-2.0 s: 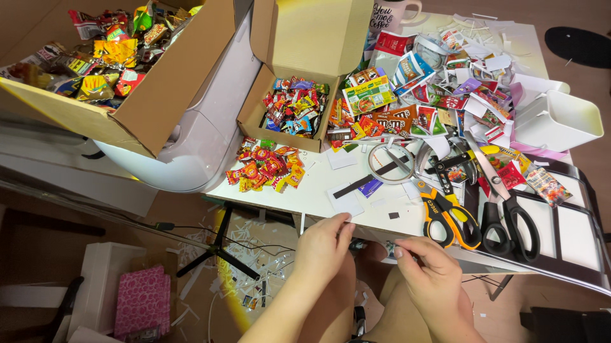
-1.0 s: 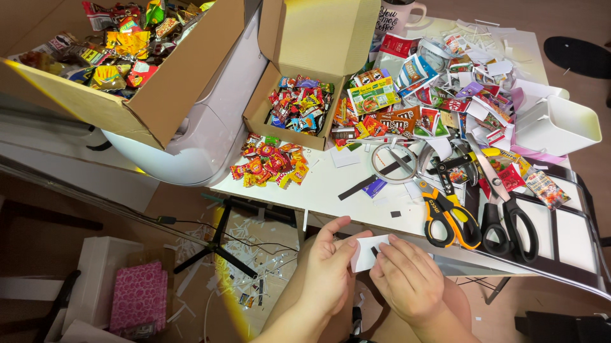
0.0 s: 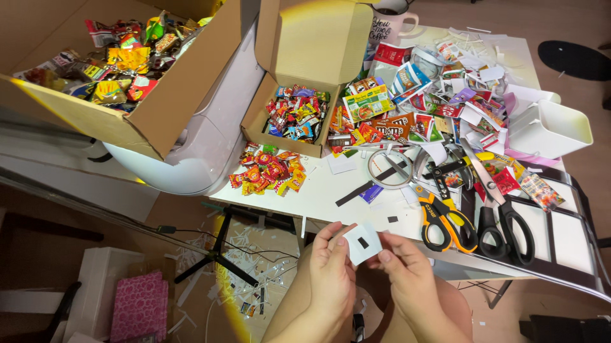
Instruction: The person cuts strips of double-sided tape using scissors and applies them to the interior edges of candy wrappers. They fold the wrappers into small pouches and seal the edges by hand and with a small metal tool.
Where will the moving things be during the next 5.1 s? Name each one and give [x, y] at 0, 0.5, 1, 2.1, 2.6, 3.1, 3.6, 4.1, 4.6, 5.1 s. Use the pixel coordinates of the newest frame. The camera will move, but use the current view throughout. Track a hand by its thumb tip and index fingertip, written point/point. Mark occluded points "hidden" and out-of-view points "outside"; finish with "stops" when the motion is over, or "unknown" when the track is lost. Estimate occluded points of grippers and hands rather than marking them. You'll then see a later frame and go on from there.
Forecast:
small red wrapper with white back: [362, 243] [368, 266] [372, 267] [368, 266] [354, 252] [345, 249] [355, 250] [349, 253] [363, 256] [365, 256]
small black magnet square: [363, 243] hidden hidden [366, 264] [354, 253] [349, 248] [357, 252] [347, 252] [364, 263] hidden
left hand: [341, 238]/[339, 226] [365, 264]/[361, 265] [366, 258]/[364, 270] [357, 272]/[357, 267] [349, 264]/[349, 275] [347, 262]/[349, 267] [352, 264]/[349, 271] [335, 260]/[338, 264] [355, 275]/[357, 262] [358, 266]/[359, 261]
right hand: [383, 253]/[380, 236] [366, 273]/[364, 275] [378, 261]/[367, 265] [375, 257]/[369, 250] [370, 264]/[374, 255] [357, 268]/[356, 262] [367, 265]/[365, 269] [377, 265]/[382, 252] [369, 277]/[373, 265] [370, 270]/[369, 263]

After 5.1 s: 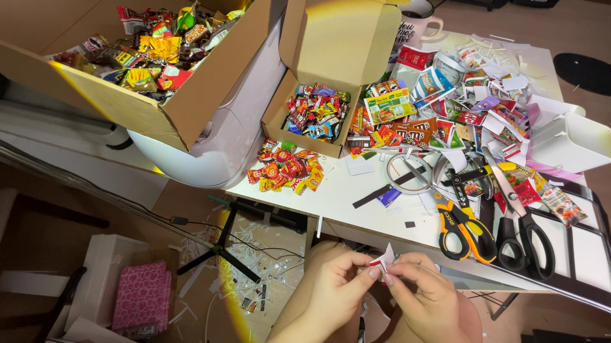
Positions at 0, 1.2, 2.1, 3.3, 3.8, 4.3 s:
small red wrapper with white back: [384, 261] [386, 260] [381, 257] [372, 250] [381, 257] [382, 260]
small black magnet square: hidden hidden hidden [369, 252] [377, 259] [378, 261]
left hand: [376, 270]/[377, 265] [375, 267]/[382, 267] [378, 271]/[382, 267] [356, 251]/[358, 241] [364, 258]/[361, 253] [371, 264]/[367, 249]
right hand: [388, 276]/[387, 269] [392, 271]/[390, 265] [388, 271]/[385, 269] [394, 274]/[388, 264] [405, 269]/[400, 259] [409, 274]/[403, 265]

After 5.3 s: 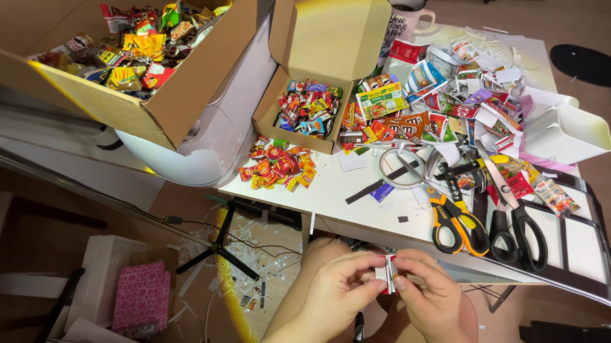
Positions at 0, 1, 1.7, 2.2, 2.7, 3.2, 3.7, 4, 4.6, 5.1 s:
small red wrapper with white back: [387, 273] [388, 270] [388, 270] [389, 269] [381, 255] [375, 253] [372, 253] [367, 256] [368, 253] [388, 261]
left hand: [382, 285]/[387, 263] [383, 280]/[385, 261] [385, 279]/[389, 261] [386, 280]/[391, 259] [376, 270]/[376, 250] [370, 261]/[368, 245] [372, 263]/[365, 249] [359, 248]/[349, 245] [365, 251]/[355, 230] [377, 259]/[377, 256]
right hand: [396, 279]/[396, 264] [399, 274]/[397, 260] [396, 271]/[396, 259] [400, 268]/[393, 255] [396, 284]/[385, 263] [409, 271]/[398, 258] [384, 268]/[382, 268] [378, 276]/[381, 256] [371, 275]/[371, 262] [387, 265]/[379, 260]

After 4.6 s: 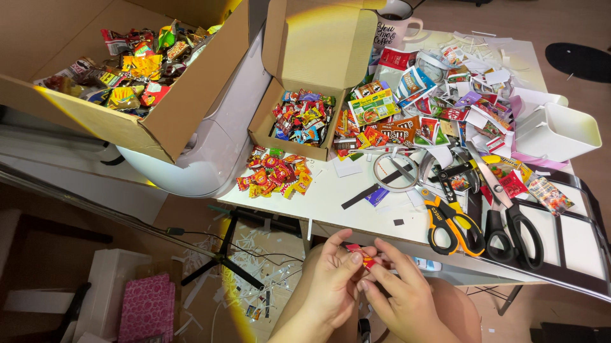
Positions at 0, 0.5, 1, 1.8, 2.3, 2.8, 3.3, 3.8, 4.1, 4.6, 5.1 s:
small red wrapper with white back: [364, 256] [383, 264] [375, 266] [363, 266] [365, 269] [371, 274] [369, 278] [364, 279] [350, 263] [363, 268] [294, 254]
left hand: [360, 255]/[350, 234] [370, 261]/[371, 259] [376, 277]/[360, 264] [363, 275]/[370, 257] [369, 278]/[369, 263] [374, 284]/[372, 267] [349, 264]/[354, 253] [349, 262]/[343, 275] [336, 249]/[339, 262] [364, 279]/[365, 247] [315, 244]/[311, 244]
right hand: [367, 278]/[366, 265] [383, 268]/[375, 263] [388, 267]/[374, 267] [376, 281]/[367, 272] [370, 289]/[366, 264] [376, 284]/[372, 274] [375, 287]/[371, 279] [371, 287]/[369, 284] [368, 287]/[371, 269] [362, 272]/[366, 261] [391, 242]/[393, 232]

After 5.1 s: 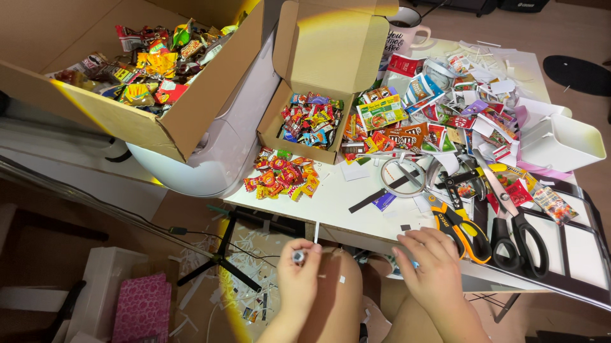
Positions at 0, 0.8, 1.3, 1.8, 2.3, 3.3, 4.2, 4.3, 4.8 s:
small red wrapper with white back: [299, 257] [351, 250] [345, 254] [351, 252] [347, 250] [356, 257] [341, 253] stops
small black magnet square: [405, 228] [374, 247] [370, 252] [378, 250] [376, 250] hidden [367, 248] [369, 251] [372, 251]
roll of double-sided tape: [404, 176] [404, 176] [403, 185] [400, 215] [417, 220] [415, 230] [430, 210] [406, 200] [391, 189]
left hand: [320, 248]/[316, 248] [369, 250]/[369, 248] [366, 251]/[363, 251] [374, 249]/[373, 248] [371, 246]/[367, 248] [383, 257]/[378, 253] [361, 249]/[365, 249] [363, 250]/[368, 247] [368, 250]/[369, 250]
right hand: [397, 247]/[399, 238] [380, 252]/[378, 249] [400, 206]/[399, 200] [396, 233]/[396, 224] [393, 249]/[409, 241] [388, 257]/[401, 254] [406, 236]/[410, 230] [403, 226]/[415, 230] [375, 254]/[372, 254]

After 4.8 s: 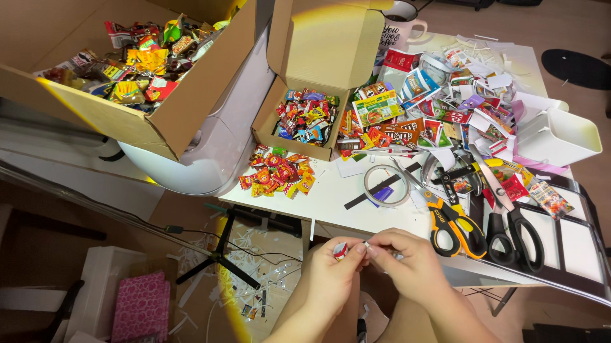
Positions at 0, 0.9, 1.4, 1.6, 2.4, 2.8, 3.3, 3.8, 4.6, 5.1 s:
small red wrapper with white back: [341, 251] [352, 262] [354, 266] [354, 267] [353, 270] [351, 264] [353, 265] [355, 274] stops
small black magnet square: [368, 246] [374, 248] [373, 251] [373, 251] [374, 253] [374, 254] [379, 261] [378, 263] [375, 261] [377, 266]
left hand: [364, 245]/[365, 245] [370, 254]/[372, 246] [368, 255]/[371, 248] [369, 256]/[372, 249] [369, 260]/[373, 251] [370, 256]/[372, 248] [375, 262]/[375, 266] [372, 265]/[371, 269] [371, 268]/[366, 272] [371, 271]/[370, 271]
right hand: [371, 249]/[368, 249] [380, 252]/[372, 255] [379, 258]/[375, 253] [381, 260]/[377, 254] [380, 264]/[377, 259] [384, 260]/[379, 261] [391, 260]/[384, 265] [382, 267]/[379, 265] [380, 268]/[378, 267] [388, 270]/[382, 271]

